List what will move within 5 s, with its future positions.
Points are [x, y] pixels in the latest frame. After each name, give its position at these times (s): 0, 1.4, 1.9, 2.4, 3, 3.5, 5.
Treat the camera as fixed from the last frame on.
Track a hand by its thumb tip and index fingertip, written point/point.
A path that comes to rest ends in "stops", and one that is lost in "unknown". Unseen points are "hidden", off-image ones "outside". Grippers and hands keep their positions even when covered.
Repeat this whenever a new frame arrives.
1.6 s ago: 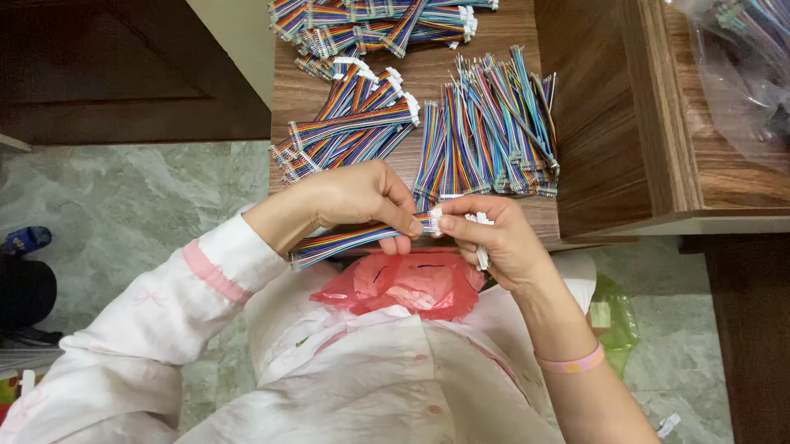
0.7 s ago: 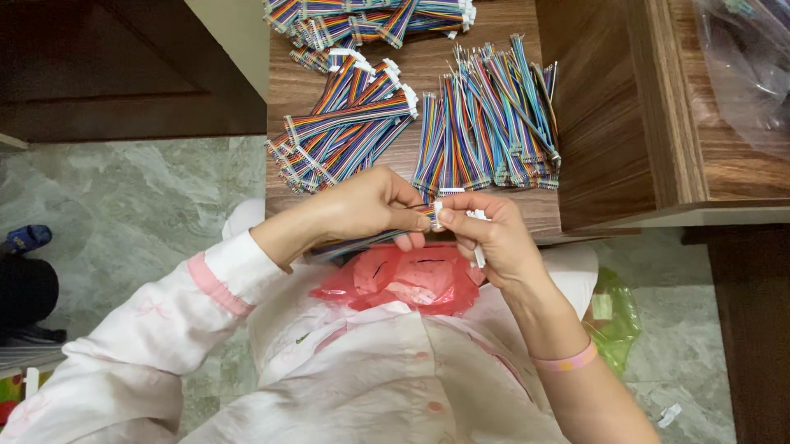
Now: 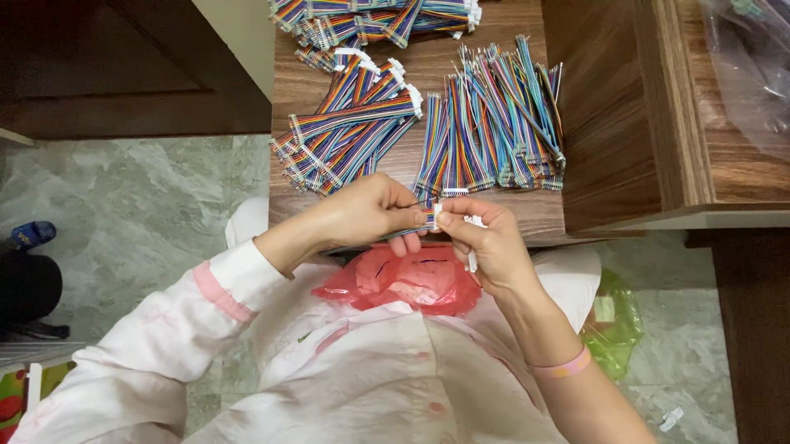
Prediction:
rainbow ribbon cable with white connector: [370, 238] [384, 228] [388, 233] [388, 234] [385, 234] [365, 114] [365, 120]
handful of white plastic connectors: [473, 241] [479, 245] [484, 247] [483, 248] [481, 246] [489, 230] [476, 276]
left hand: [422, 219]/[423, 236] [417, 198]/[421, 201] [418, 207]/[418, 211] [424, 205]/[416, 207] [426, 209]/[421, 211] [391, 109]/[385, 62] [466, 239]/[477, 224]
right hand: [437, 219]/[437, 208] [447, 209]/[443, 202] [454, 214]/[449, 205] [450, 215]/[446, 207] [448, 212]/[442, 205] [488, 176]/[466, 192] [447, 225]/[439, 234]

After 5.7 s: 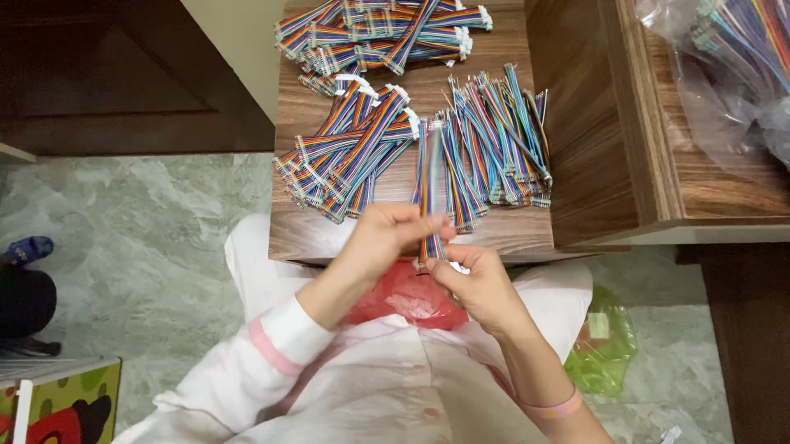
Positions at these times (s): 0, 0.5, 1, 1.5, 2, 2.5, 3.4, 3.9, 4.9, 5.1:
rainbow ribbon cable: [431, 195] [438, 184] [438, 177] [410, 200] [421, 198] [419, 201] [420, 183] [431, 191] [445, 195] [445, 195]
handful of white plastic connectors: [473, 294] [473, 297] hidden hidden hidden [460, 269] [495, 253] [536, 199] [522, 233] [506, 197]
left hand: [445, 216]/[445, 226] [449, 219]/[444, 245] [448, 225]/[450, 249] [408, 157]/[420, 161] [423, 180]/[435, 185] [421, 155]/[435, 157] [432, 159]/[435, 171] [437, 165]/[436, 158] [450, 173]/[452, 173] [448, 176]/[454, 173]
right hand: [431, 267]/[427, 271] [437, 253]/[438, 263] [437, 252]/[436, 260] [424, 268]/[418, 272] [423, 263]/[422, 274] [416, 272]/[414, 269] [464, 234]/[457, 243] [530, 186]/[540, 178] [524, 168]/[512, 174] [527, 141]/[504, 153]

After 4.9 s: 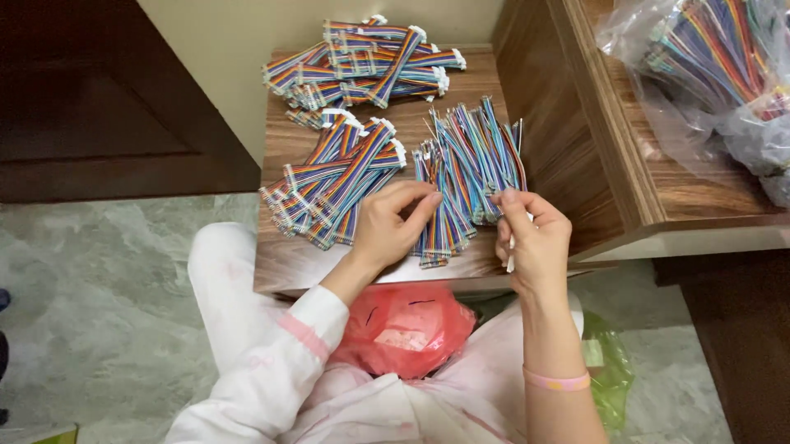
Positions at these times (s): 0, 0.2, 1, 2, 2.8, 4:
rainbow ribbon cable: hidden hidden hidden hidden [484, 220] [426, 199]
handful of white plastic connectors: [511, 253] [492, 220] [427, 216] [495, 252] [482, 304] [476, 273]
left hand: [437, 196]/[439, 196] [436, 199]/[441, 196] [421, 185]/[441, 186] [509, 168]/[523, 166] [456, 267]/[475, 252] [425, 148]/[435, 147]
right hand: [507, 190]/[496, 196] [508, 166]/[487, 178] [448, 179]/[461, 145] [510, 215]/[497, 221] [470, 268]/[458, 273] [438, 265]/[436, 268]

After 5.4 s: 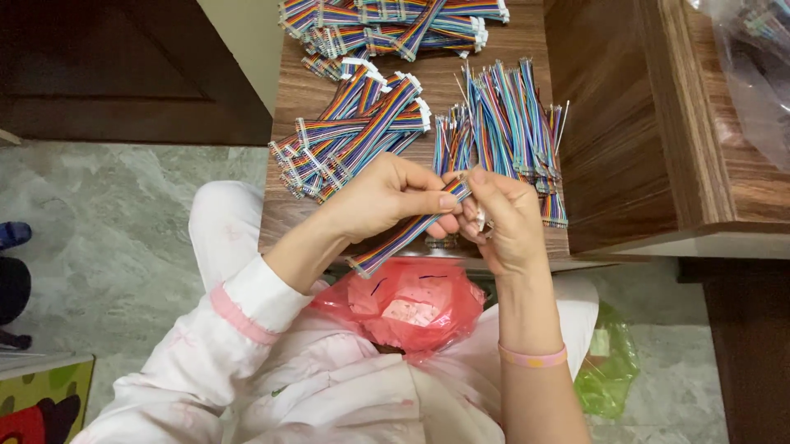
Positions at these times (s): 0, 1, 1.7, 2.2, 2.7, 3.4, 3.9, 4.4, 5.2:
rainbow ribbon cable: [411, 227] [404, 235] [389, 231] [392, 234] [385, 233] [369, 234] [363, 233] stops
handful of white plastic connectors: [479, 220] [469, 222] [474, 217] [469, 237] [472, 242] [484, 232] [484, 231] [481, 229] [477, 227]
left hand: [456, 204]/[459, 209] [449, 214]/[455, 211] [436, 201]/[443, 197] [437, 212]/[444, 209] [427, 211]/[436, 206] [419, 230]/[424, 230] [415, 229]/[419, 232] stops
right hand: [470, 169]/[454, 187] [463, 173]/[448, 196] [474, 173]/[442, 162] [450, 202]/[438, 184] [450, 201]/[438, 190] [451, 223]/[439, 207] [449, 224]/[436, 210] [443, 227]/[437, 214] [438, 228]/[432, 217]

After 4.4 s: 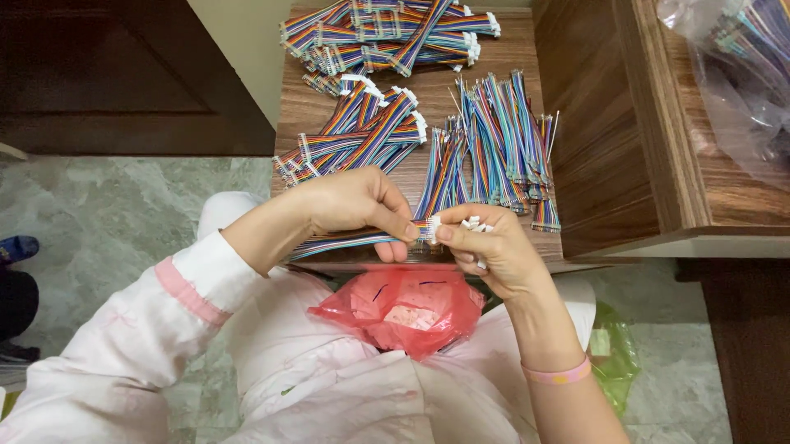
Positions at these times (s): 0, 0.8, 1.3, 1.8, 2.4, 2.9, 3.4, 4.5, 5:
rainbow ribbon cable: [360, 239] [361, 240] [357, 247] [357, 245] [360, 244] [359, 248] [370, 246] [372, 251] [387, 244]
left hand: [413, 241]/[414, 242] [414, 241]/[417, 240] [413, 243]/[414, 244] [410, 245]/[413, 244] [412, 242]/[415, 242] [413, 240]/[413, 244] [419, 228]/[426, 234] [410, 239]/[409, 252] [429, 230]/[424, 245]

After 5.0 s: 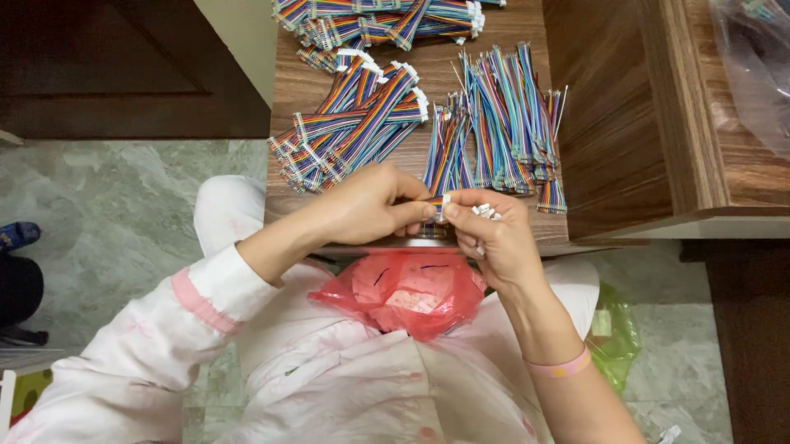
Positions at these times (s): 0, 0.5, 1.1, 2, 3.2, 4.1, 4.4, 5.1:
rainbow ribbon cable: [385, 228] [391, 217] [386, 152] stops
rainbow ribbon cable: hidden hidden hidden [523, 172] [478, 140] [418, 199] [419, 253] [417, 258]
handful of white plastic connectors: [485, 216] [481, 217] [541, 230] [538, 242] [496, 238] [497, 256] [523, 219] [516, 223]
left hand: [428, 214]/[424, 229] [431, 207]/[427, 214] [541, 163]/[544, 127] [532, 168]/[529, 164] [473, 202]/[473, 221] [440, 135]/[448, 138] [466, 217]/[467, 218] [458, 225]/[463, 226]
right hand: [444, 212]/[444, 202] [447, 207]/[444, 198] [576, 178]/[533, 187] [563, 192]/[533, 195] [456, 222]/[452, 228] [443, 253]/[443, 246] [479, 195]/[473, 191] [472, 206]/[471, 201]

